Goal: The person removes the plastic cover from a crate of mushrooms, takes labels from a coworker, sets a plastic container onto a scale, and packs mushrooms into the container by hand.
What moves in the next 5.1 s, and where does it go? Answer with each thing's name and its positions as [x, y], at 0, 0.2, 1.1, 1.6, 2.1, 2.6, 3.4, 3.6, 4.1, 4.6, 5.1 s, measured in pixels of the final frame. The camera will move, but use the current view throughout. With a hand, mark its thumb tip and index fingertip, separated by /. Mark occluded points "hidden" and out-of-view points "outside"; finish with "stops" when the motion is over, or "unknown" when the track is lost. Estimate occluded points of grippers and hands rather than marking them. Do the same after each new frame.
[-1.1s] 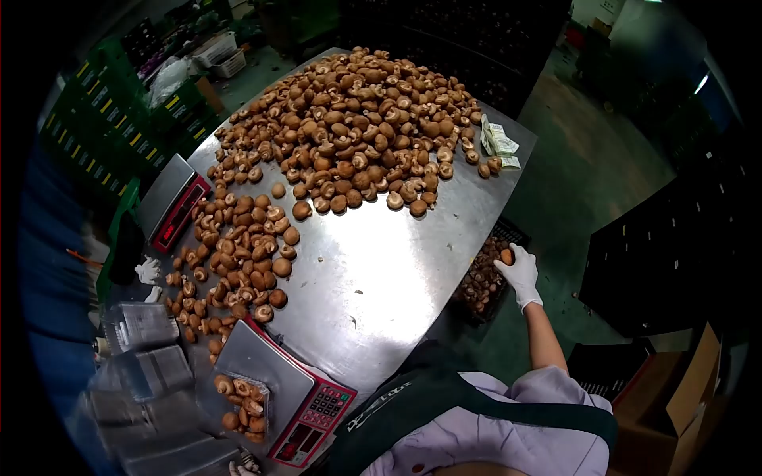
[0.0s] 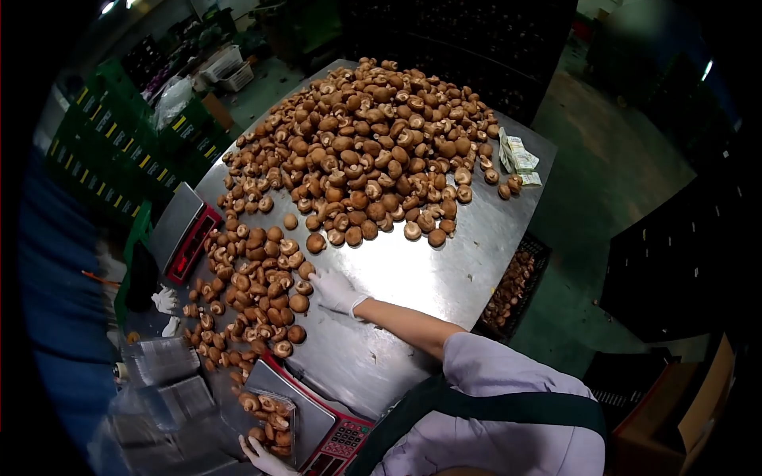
clear plastic clamshell container: [268, 421] [270, 420] [271, 418] [271, 419] [275, 420] [266, 434] [266, 434] [266, 434] [277, 419] [279, 419] [318, 444]
large shiitake mushroom: [299, 303] [299, 303] [297, 303] [295, 302] [295, 322] [245, 412] [261, 424] [261, 424] [270, 418] [277, 421] [333, 428]
small shiitake mushroom: [256, 436] [256, 436] [256, 436] [256, 436] [275, 426] [269, 434] [240, 410] [232, 421] hidden hidden hidden
left hand: [246, 438]/[240, 434] [247, 436]/[242, 433] [248, 433]/[241, 430] [248, 435]/[242, 430] [260, 438]/[246, 431] [248, 448]/[240, 443] [209, 435]/[211, 424] [203, 461]/[203, 443] [293, 458]/[294, 453] [299, 457]/[295, 457] [311, 459]/[281, 459]
right hand: [320, 302]/[314, 275] [304, 314]/[299, 288] [294, 312]/[296, 307] [295, 313]/[295, 307] [294, 313]/[293, 324] [254, 424]/[239, 407] [280, 380]/[267, 367] [280, 380]/[270, 368] [294, 403]/[298, 398] [313, 408]/[310, 402] [322, 407]/[313, 411]

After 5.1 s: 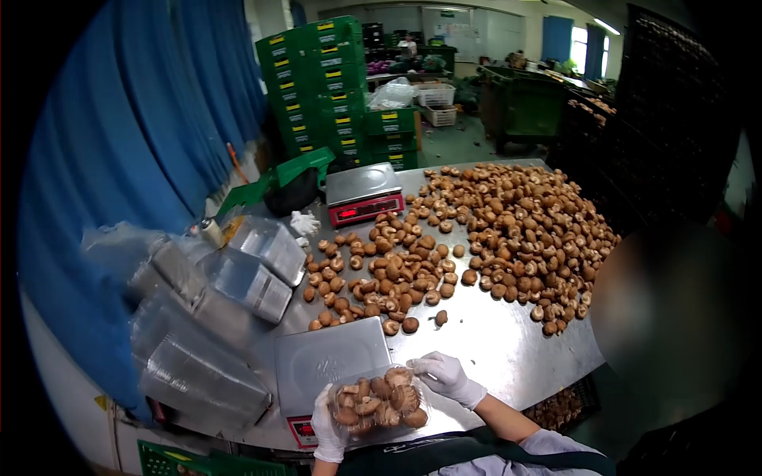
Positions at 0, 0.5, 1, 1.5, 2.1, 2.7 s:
clear plastic clamshell container: [379, 402] [399, 401] [459, 403] [453, 404] [395, 388] [276, 442]
large shiitake mushroom: [404, 399] hidden hidden hidden hidden [285, 440]
left hand: [354, 411]/[332, 391] [339, 393]/[344, 377] [413, 374]/[420, 374] [434, 378]/[443, 377] [374, 383]/[388, 379] [264, 454]/[254, 439]
right hand: [417, 374]/[414, 371] [438, 382]/[438, 377] [487, 393]/[491, 388] [479, 403]/[484, 391] [419, 435]/[416, 423] [373, 442]/[370, 436]

